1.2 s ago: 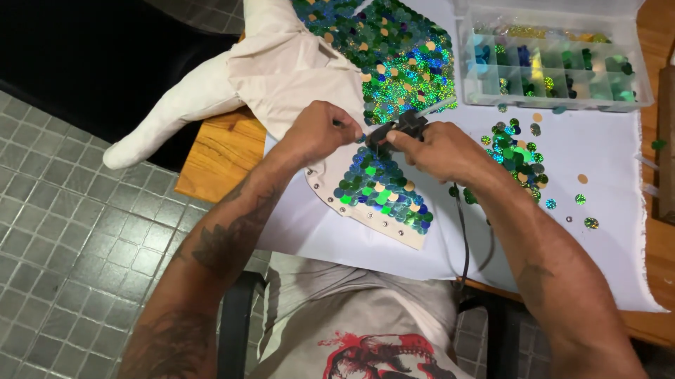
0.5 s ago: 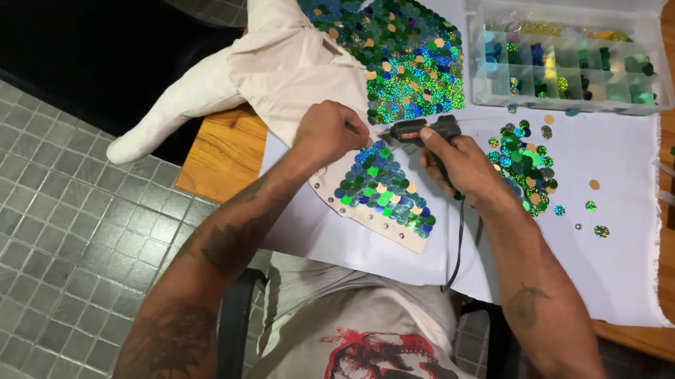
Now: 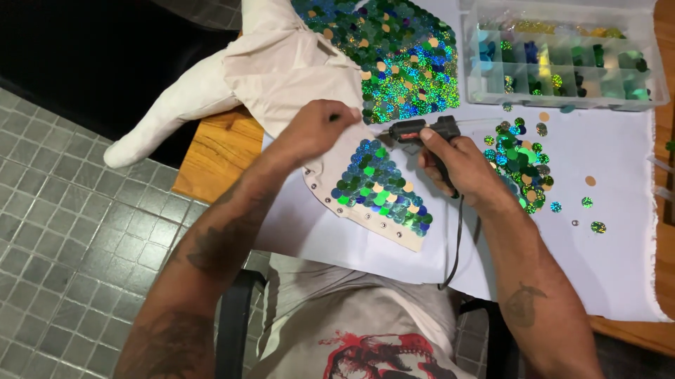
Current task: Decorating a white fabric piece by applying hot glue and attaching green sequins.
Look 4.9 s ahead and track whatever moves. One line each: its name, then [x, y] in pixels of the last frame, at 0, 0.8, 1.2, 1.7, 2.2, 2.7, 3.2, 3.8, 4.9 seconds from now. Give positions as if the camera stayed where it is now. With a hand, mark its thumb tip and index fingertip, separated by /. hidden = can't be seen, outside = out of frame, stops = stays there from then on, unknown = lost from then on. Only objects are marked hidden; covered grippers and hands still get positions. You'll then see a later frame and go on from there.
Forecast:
black hot glue gun: [427, 131] [405, 129] [400, 127] [429, 124] stops
green sequin: hidden hidden [350, 115] [368, 132] [368, 133] [370, 134] hidden hidden hidden
left hand: [355, 115]/[357, 122] [353, 130]/[353, 127] [350, 119]/[352, 132] [356, 136]/[360, 139] [362, 130]/[358, 138] [365, 131]/[363, 134] [363, 129]/[368, 131] [338, 102]/[341, 118] [364, 137]/[361, 141]
right hand: [421, 132]/[422, 165] [400, 131]/[412, 165] [393, 130]/[413, 164] [423, 128]/[421, 160] stops

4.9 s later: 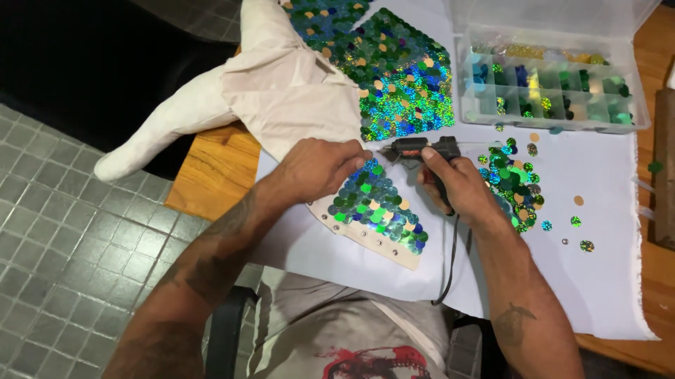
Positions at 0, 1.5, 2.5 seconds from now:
black hot glue gun: [427, 149] [418, 226] [575, 241]
glittery green sequin: hidden [326, 197] [393, 192]
left hand: [362, 159]/[358, 162] [300, 191]/[302, 182] [417, 204]/[416, 197]
right hand: [424, 150]/[420, 181] [398, 245]/[420, 229] [546, 236]/[532, 239]

